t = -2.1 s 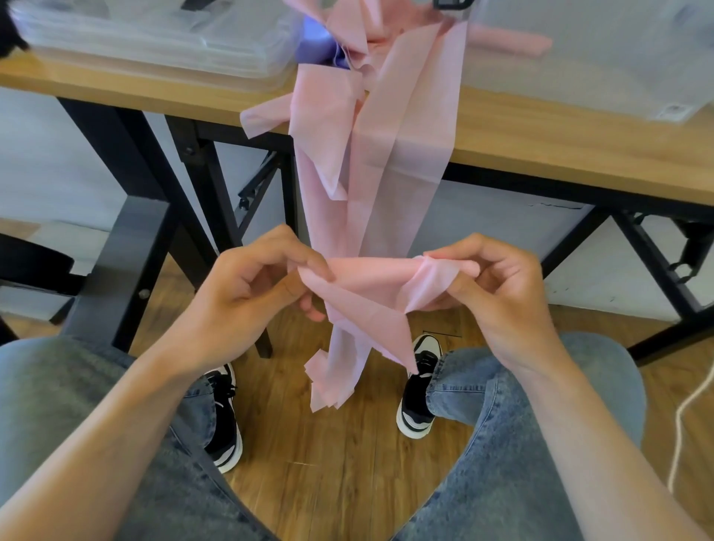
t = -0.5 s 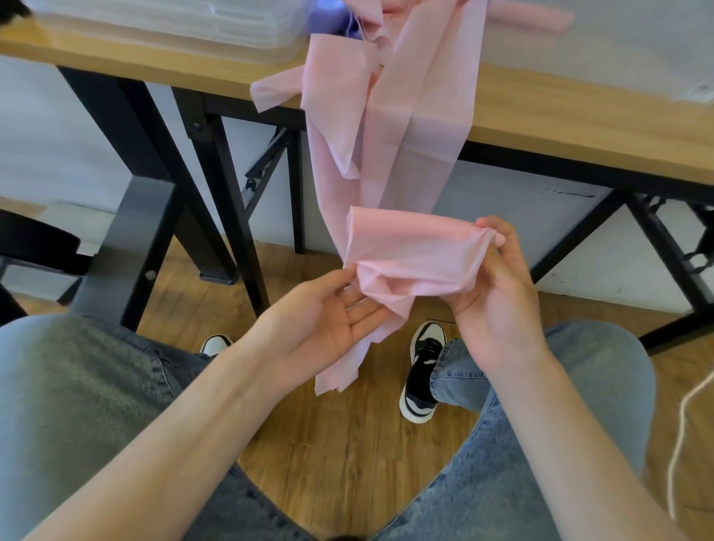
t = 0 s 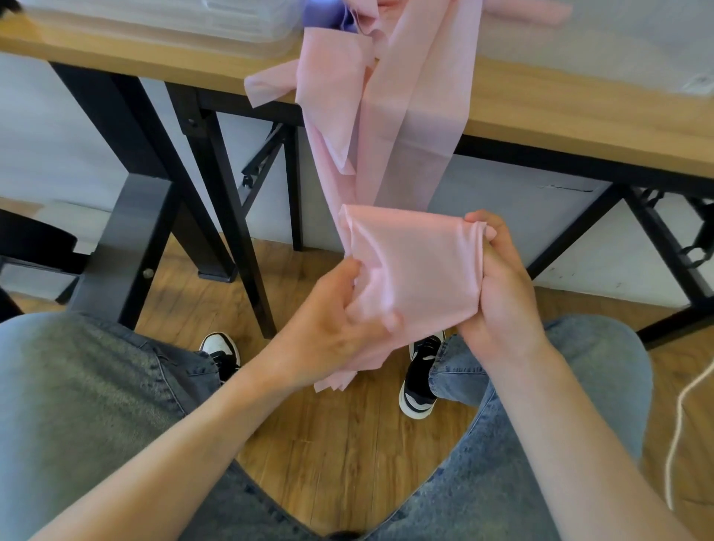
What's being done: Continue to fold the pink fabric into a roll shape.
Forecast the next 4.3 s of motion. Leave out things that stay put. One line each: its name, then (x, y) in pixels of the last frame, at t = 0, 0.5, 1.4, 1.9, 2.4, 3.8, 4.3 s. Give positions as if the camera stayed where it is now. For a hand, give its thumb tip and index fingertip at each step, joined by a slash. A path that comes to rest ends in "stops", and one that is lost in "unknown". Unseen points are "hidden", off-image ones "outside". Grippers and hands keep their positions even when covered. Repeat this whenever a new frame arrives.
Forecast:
pink fabric strip: (411, 259) (419, 251) (426, 260) (419, 266) (399, 249) (352, 264) (339, 269)
left hand: (413, 306)/(412, 267) (365, 292)/(366, 281) (396, 360)/(374, 383) (351, 357)/(380, 338) (347, 222)/(343, 159) (313, 242)/(325, 220) (307, 252)/(318, 234)
right hand: (460, 228)/(462, 224) (473, 220)/(471, 217) (488, 212)/(489, 211) (483, 204)/(481, 201) (464, 189)/(457, 169) (396, 236)/(390, 229) (379, 273)/(375, 244)

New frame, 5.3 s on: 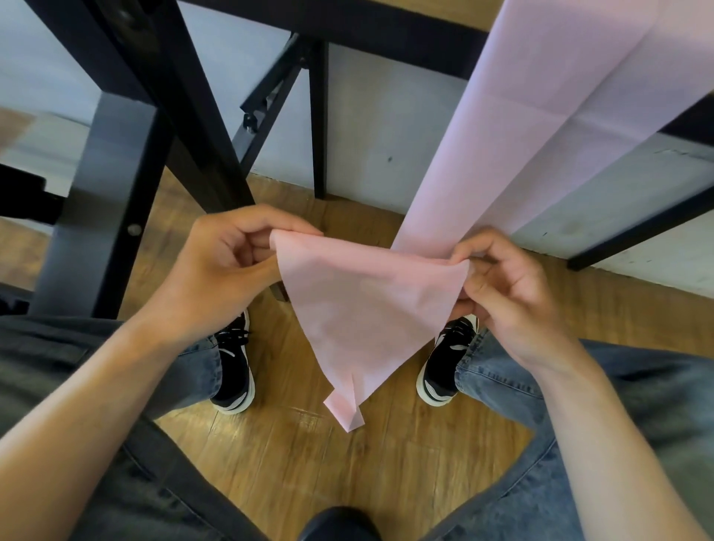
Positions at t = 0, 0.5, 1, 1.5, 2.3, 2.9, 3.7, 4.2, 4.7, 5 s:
pink fabric strip: (366, 290) (367, 287) (371, 286) (373, 293) (376, 291) (382, 292) (382, 286) (379, 284) (382, 275) (382, 278)
left hand: (305, 258)/(320, 229) (310, 258)/(326, 227) (322, 278)/(335, 231) (310, 260)/(328, 227) (320, 268)/(331, 248) (320, 275)/(333, 235) (305, 248)/(322, 233) (328, 273)/(326, 244) (322, 261)/(328, 216) (330, 273)/(332, 215)
right hand: (459, 259)/(457, 256) (433, 302)/(435, 254) (447, 275)/(439, 261) (434, 308)/(439, 261) (444, 284)/(446, 247) (455, 269)/(455, 247) (466, 269)/(464, 247) (473, 260)/(455, 250) (466, 262)/(471, 246) (450, 268)/(463, 252)

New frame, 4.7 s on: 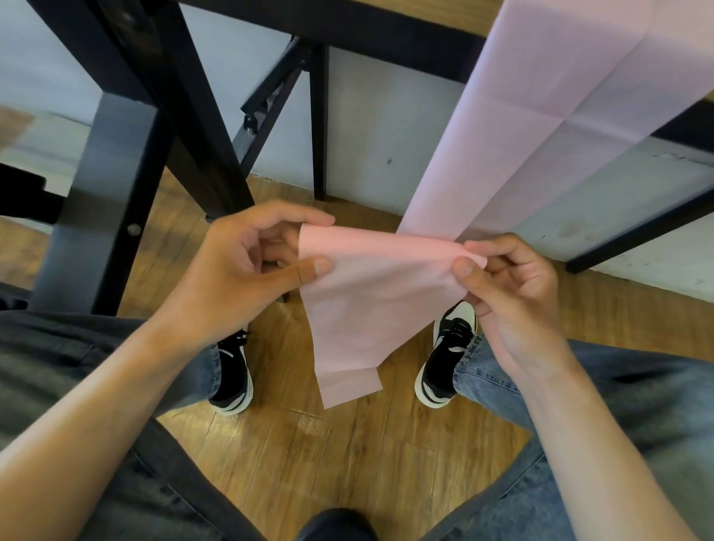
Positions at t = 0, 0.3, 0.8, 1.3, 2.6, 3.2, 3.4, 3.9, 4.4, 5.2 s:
pink fabric strip: (382, 277) (381, 279) (366, 289) (373, 289) (386, 297) (389, 296) (389, 297) (385, 290) (390, 288) (393, 289)
left hand: (322, 262)/(328, 218) (330, 274)/(333, 217) (321, 250)/(334, 234) (334, 274)/(339, 249) (345, 286)/(361, 254) (343, 292)/(350, 246) (340, 280)/(350, 252) (335, 272)/(348, 242) (343, 286)/(350, 242) (329, 258)/(345, 250)
right hand: (465, 265)/(470, 248) (449, 270)/(462, 254) (425, 299)/(431, 260) (419, 298)/(423, 265) (428, 279)/(427, 285) (438, 272)/(429, 278) (437, 272)/(424, 274) (434, 272)/(428, 271) (438, 271)/(436, 263) (444, 274)/(442, 281)

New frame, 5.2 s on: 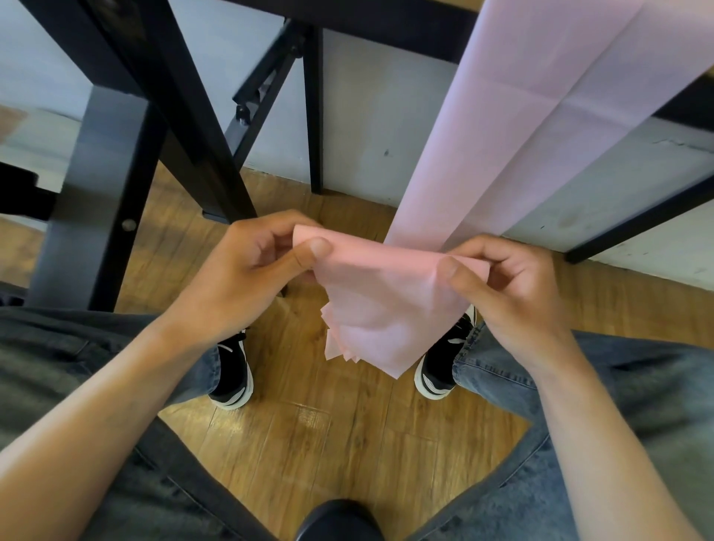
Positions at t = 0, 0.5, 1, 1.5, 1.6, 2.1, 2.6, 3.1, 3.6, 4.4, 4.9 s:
pink fabric strip: (388, 279) (389, 272) (386, 274) (382, 274) (380, 274) (381, 278) (379, 279) (378, 276) (381, 277) (396, 274) (403, 270)
left hand: (323, 248)/(340, 241) (331, 254)/(343, 244) (327, 249)/(337, 240) (331, 246)/(338, 249) (327, 244)/(337, 247) (329, 247)/(337, 247) (331, 252)/(336, 244) (330, 253)/(337, 247) (325, 247)/(333, 250) (328, 253)/(339, 225) (335, 264)/(344, 228)
right hand: (440, 262)/(438, 270) (445, 268)/(448, 241) (442, 266)/(449, 243) (443, 256)/(444, 237) (431, 272)/(443, 244) (432, 277)/(442, 251) (430, 282)/(439, 254) (430, 280)/(442, 247) (437, 265)/(456, 238) (463, 238)/(455, 234) (472, 243)/(456, 238)

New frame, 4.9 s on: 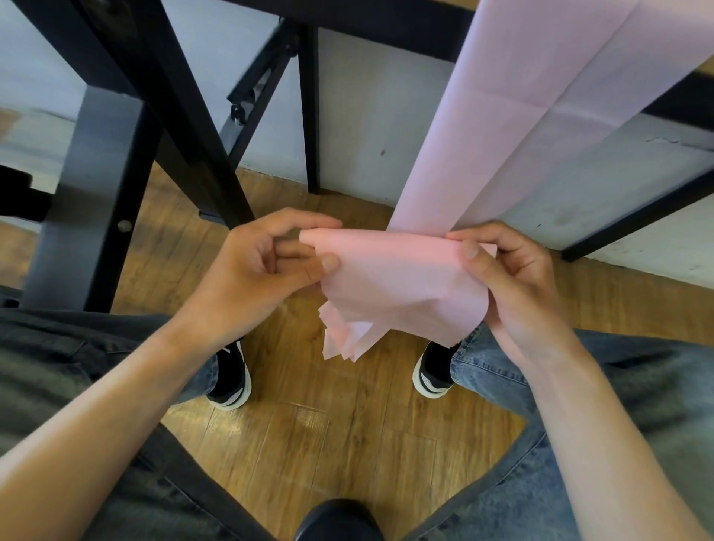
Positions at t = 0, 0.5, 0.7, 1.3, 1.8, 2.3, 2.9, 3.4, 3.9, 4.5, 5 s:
pink fabric strip: (399, 268) (395, 272) (392, 272) (395, 276) (386, 265) (386, 268) (391, 271) (383, 273) (376, 277) stops
left hand: (331, 262)/(340, 226) (321, 242)/(332, 213) (332, 258)/(342, 229) (333, 256)/(343, 241) (330, 266)/(339, 228) (324, 258)/(334, 224) (332, 269)/(340, 224) (333, 266)/(335, 229) (335, 272)/(337, 238) (338, 275)/(342, 241) (343, 276)/(342, 257)
right hand: (467, 241)/(451, 236) (453, 252)/(447, 249) (451, 247)/(445, 247) (455, 246)/(442, 240) (442, 254)/(445, 234) (436, 263)/(438, 243) (437, 262)/(441, 245) (442, 265)/(432, 258) (426, 280)/(422, 260) (434, 269)/(427, 269) (421, 282)/(421, 268)

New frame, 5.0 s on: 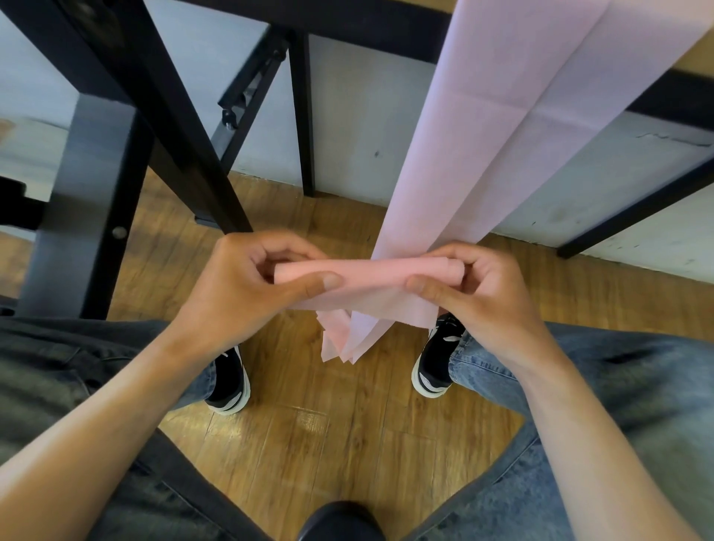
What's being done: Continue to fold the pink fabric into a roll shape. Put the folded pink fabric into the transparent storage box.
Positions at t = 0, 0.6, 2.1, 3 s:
pink fabric strip: (368, 279) (373, 282) hidden outside
left hand: (335, 277)/(333, 258) (339, 293)/(344, 262) unknown

